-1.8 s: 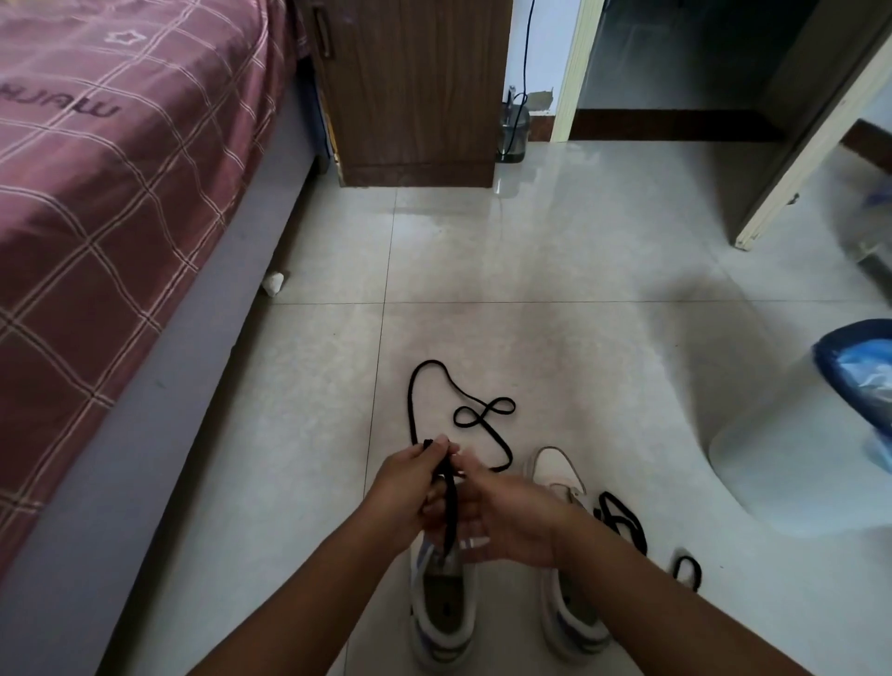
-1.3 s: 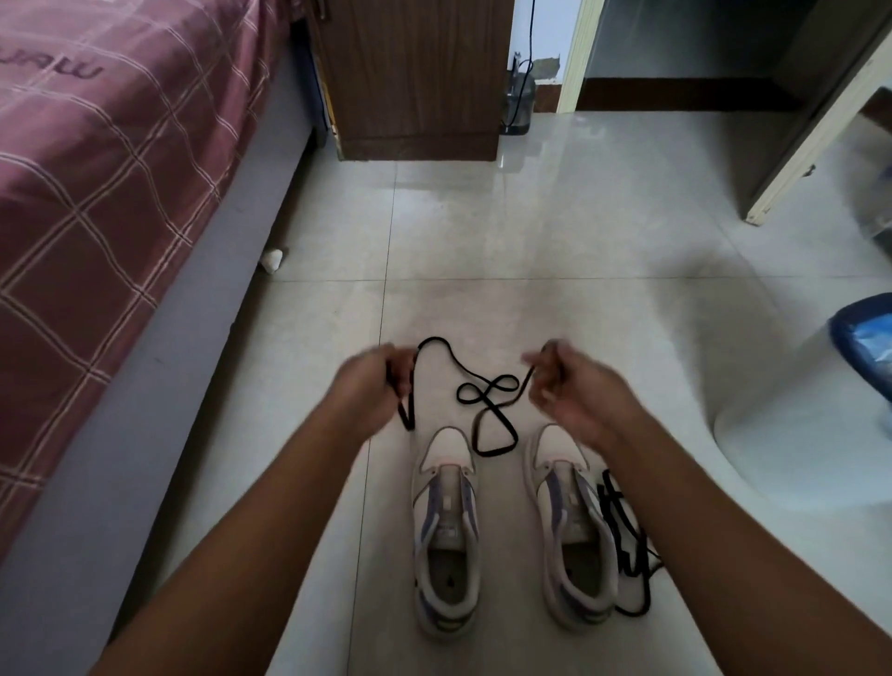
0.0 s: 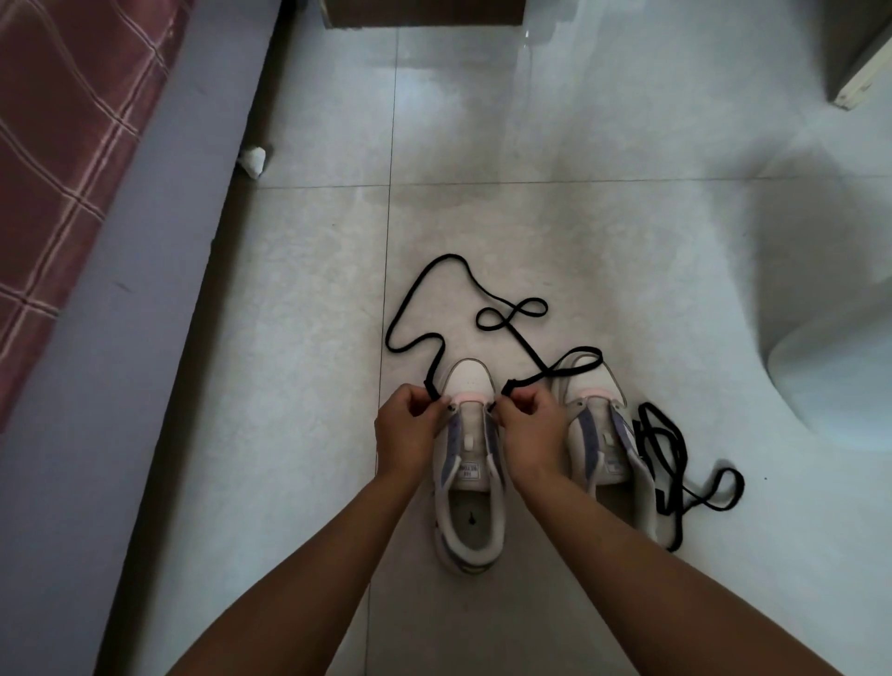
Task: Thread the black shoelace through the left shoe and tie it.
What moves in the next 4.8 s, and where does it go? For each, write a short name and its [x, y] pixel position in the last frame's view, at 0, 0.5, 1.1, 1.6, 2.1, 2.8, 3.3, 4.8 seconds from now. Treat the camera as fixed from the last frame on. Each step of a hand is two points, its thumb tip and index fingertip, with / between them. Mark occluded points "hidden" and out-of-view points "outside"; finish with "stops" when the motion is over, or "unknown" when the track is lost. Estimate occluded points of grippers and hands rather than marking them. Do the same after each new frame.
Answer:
white and purple left sneaker: [470, 466] [469, 466] [469, 468] [467, 468] [467, 468] [465, 474] [466, 477] [473, 487]
left hand: [447, 398]/[440, 406] [449, 405]/[444, 413] [444, 428]/[450, 399] [444, 423]/[453, 407] [440, 421]/[445, 400] [441, 433]/[450, 407] [444, 426]/[447, 410] [466, 439]/[460, 419]
right hand: [500, 398]/[502, 400] [493, 408]/[495, 409] [498, 426]/[490, 393] [478, 435]/[479, 426] [481, 435]/[472, 419] [465, 426]/[467, 415] [462, 421]/[466, 419] [462, 419]/[459, 415]

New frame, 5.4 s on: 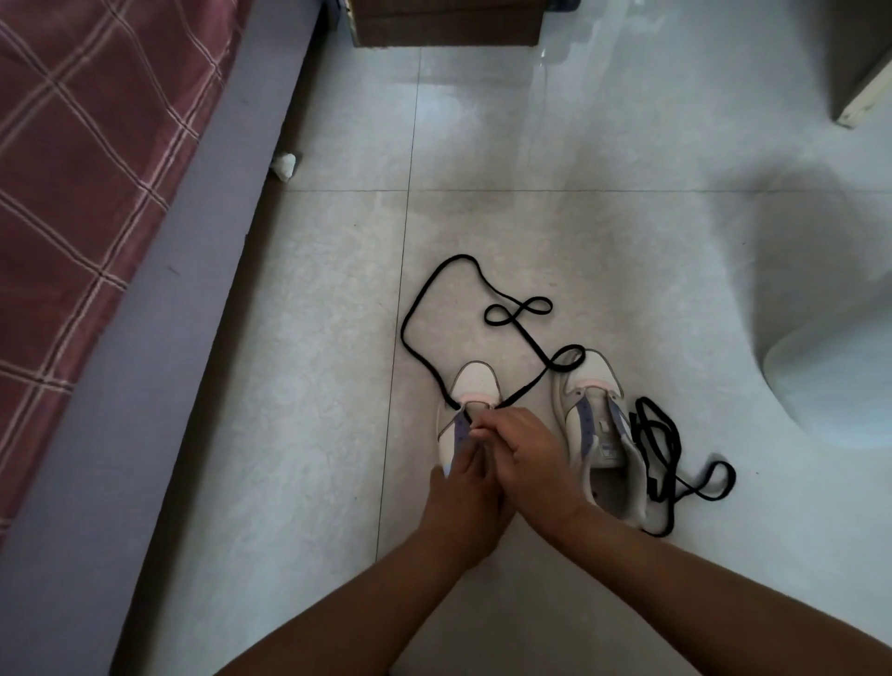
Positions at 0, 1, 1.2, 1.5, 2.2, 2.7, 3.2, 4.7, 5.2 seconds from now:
black shoelace: [488, 287] [466, 408] [461, 440] [492, 454] [498, 433] [498, 459] [499, 459] [492, 448] [489, 440]
white and purple left sneaker: [467, 439] [477, 462] [477, 462] [477, 462] [480, 454] [484, 456] [482, 448] [470, 468] [470, 468]
left hand: [507, 515]/[498, 465] [454, 451]/[493, 464] [459, 438]/[485, 453] [512, 486]/[527, 523] [511, 487]/[463, 421] [493, 471]/[463, 416] [517, 491]/[463, 416] [475, 298]/[484, 295] [447, 282]/[471, 273]

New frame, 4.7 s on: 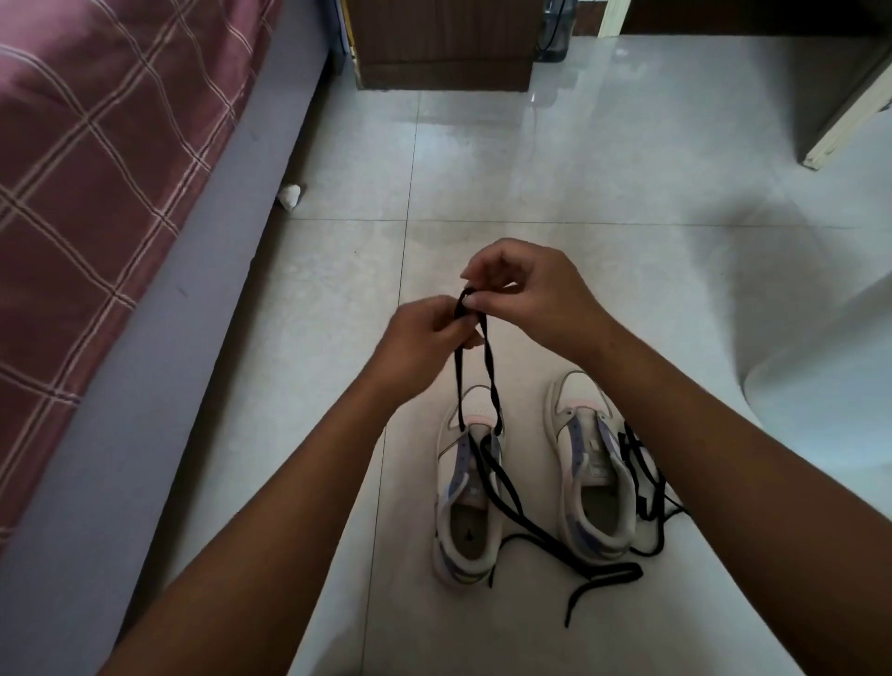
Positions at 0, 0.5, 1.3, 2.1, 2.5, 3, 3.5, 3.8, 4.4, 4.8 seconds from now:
black shoelace: [488, 460] [484, 456] [481, 444] stops
left hand: [471, 319]/[480, 316] [446, 304]/[469, 295] [414, 301]/[406, 305] [458, 328]/[459, 326] [471, 337]/[457, 328] [420, 319]/[429, 303] [435, 360]/[427, 373] [450, 387]/[432, 404] [437, 428]/[441, 416] [448, 409]/[438, 421]
right hand: [466, 301]/[465, 282] [488, 429]/[485, 427] [490, 362]/[485, 364] [484, 323]/[466, 323] [484, 316]/[481, 329] [482, 304]/[481, 320] [483, 296]/[493, 319] [483, 292]/[493, 313] [497, 282]/[503, 300] [490, 286]/[497, 304]

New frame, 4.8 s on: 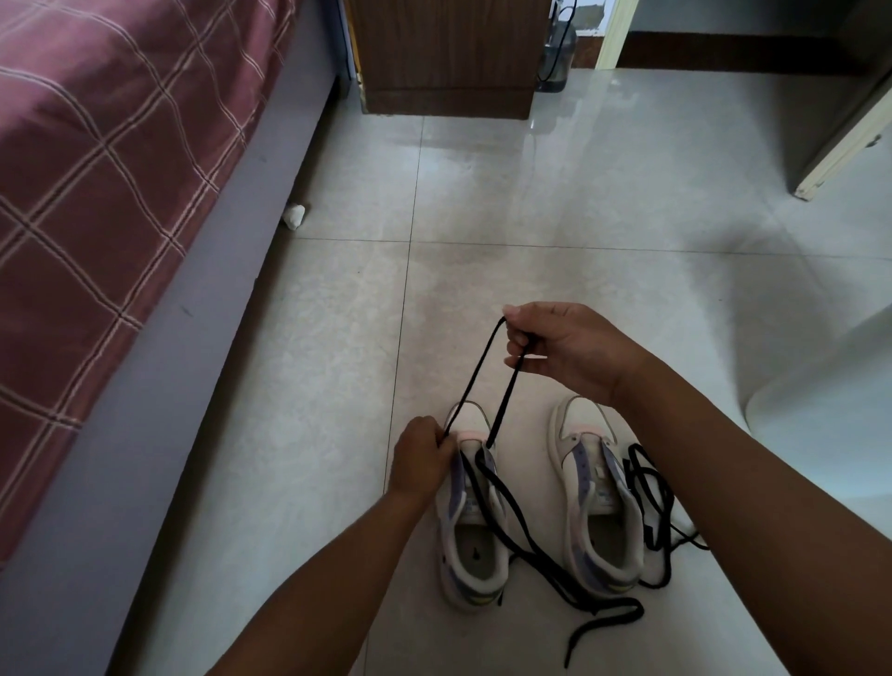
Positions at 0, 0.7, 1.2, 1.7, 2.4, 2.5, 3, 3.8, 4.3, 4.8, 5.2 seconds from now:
black shoelace: [485, 471] [505, 419] [504, 395] [504, 401] [497, 406] [497, 407] [486, 474] [507, 534] [499, 483] [482, 545] [499, 490]
white and purple left sneaker: [471, 507] [467, 502] [466, 503] [464, 501] [475, 504] [474, 504] [469, 490] [474, 518] [476, 473] [475, 484] [473, 505]
left hand: [451, 433]/[442, 445] [454, 433]/[441, 448] [452, 430]/[443, 452] [451, 433]/[449, 445] [451, 443]/[445, 459] [455, 446]/[448, 457] [508, 549]/[440, 501] [510, 579]/[474, 489] [455, 476]/[445, 434] [493, 500]/[454, 445] [422, 409]/[415, 422]
right hand: [500, 314]/[507, 332] [472, 458]/[474, 445] [463, 443]/[458, 439] [462, 463]/[467, 457] [462, 461]/[461, 458] [466, 461]/[463, 454] [503, 502]/[513, 473] [504, 501]/[491, 518] [493, 496]/[487, 529] [462, 621]/outside [521, 557]/[516, 594]

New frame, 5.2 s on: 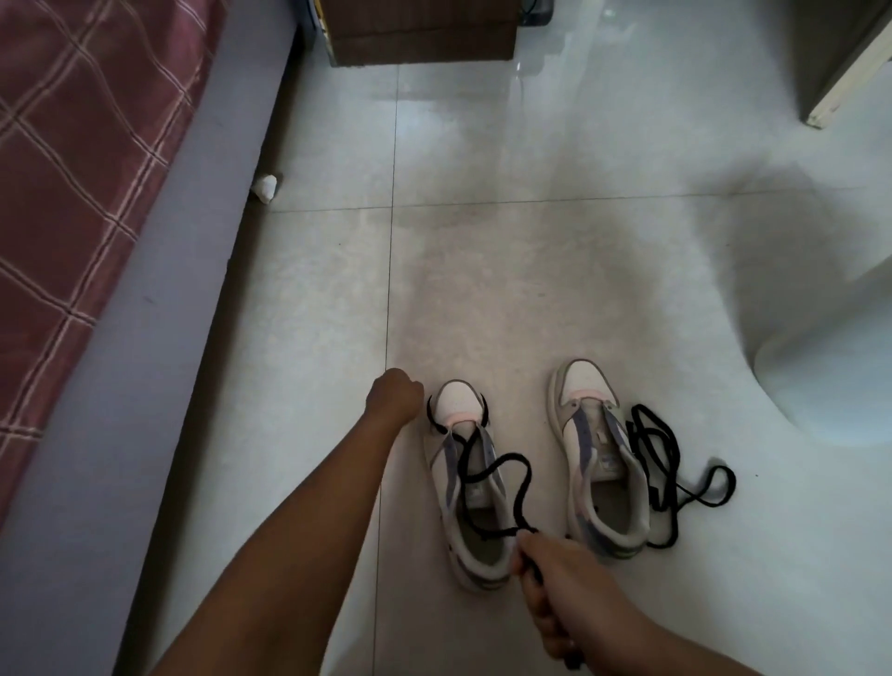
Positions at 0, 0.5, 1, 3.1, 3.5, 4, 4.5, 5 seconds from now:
black shoelace: [495, 467] [491, 466] [495, 475] hidden [493, 513] [513, 513] stops
white and purple left sneaker: [468, 484] [465, 483] [472, 496] hidden [462, 433] [461, 447] stops
left hand: [414, 385]/[409, 399] [438, 395]/[429, 397] [441, 410]/[438, 412] unknown
right hand: [521, 533]/[516, 572] [477, 484]/[492, 491] [489, 501]/[504, 499] unknown

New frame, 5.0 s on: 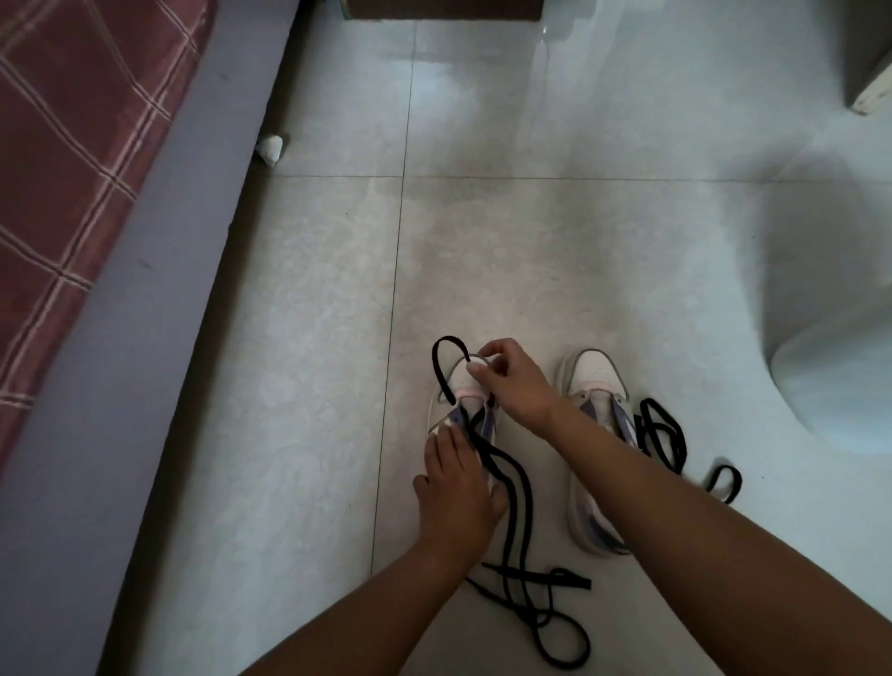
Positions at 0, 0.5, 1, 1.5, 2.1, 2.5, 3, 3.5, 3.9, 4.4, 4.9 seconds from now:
black shoelace: [519, 502] [521, 542] [505, 545] [470, 503] [492, 540] [494, 553] [495, 566] [471, 525] [477, 428] [473, 418] [473, 415]
white and purple left sneaker: [467, 440] [461, 446] [462, 452] [465, 454] [464, 467] stops
left hand: [497, 475]/[451, 415] [503, 467]/[445, 413] [483, 467]/[440, 414] [478, 454]/[431, 415] [465, 489]/[476, 455] [468, 510]/[476, 497] [429, 469]/[451, 481] [410, 407]/[412, 433] [259, 391]/[237, 418] [438, 409]/[425, 415] [444, 419]/[444, 404]
right hand: [469, 361]/[480, 357] [483, 449]/[481, 440] [478, 463]/[473, 479] [441, 527]/[458, 576] [486, 395]/[493, 418] [469, 437]/[460, 470] [457, 452]/[452, 491] [537, 428]/[524, 418] [696, 440]/[714, 462] [552, 408]/[545, 394] [491, 417]/[499, 421]

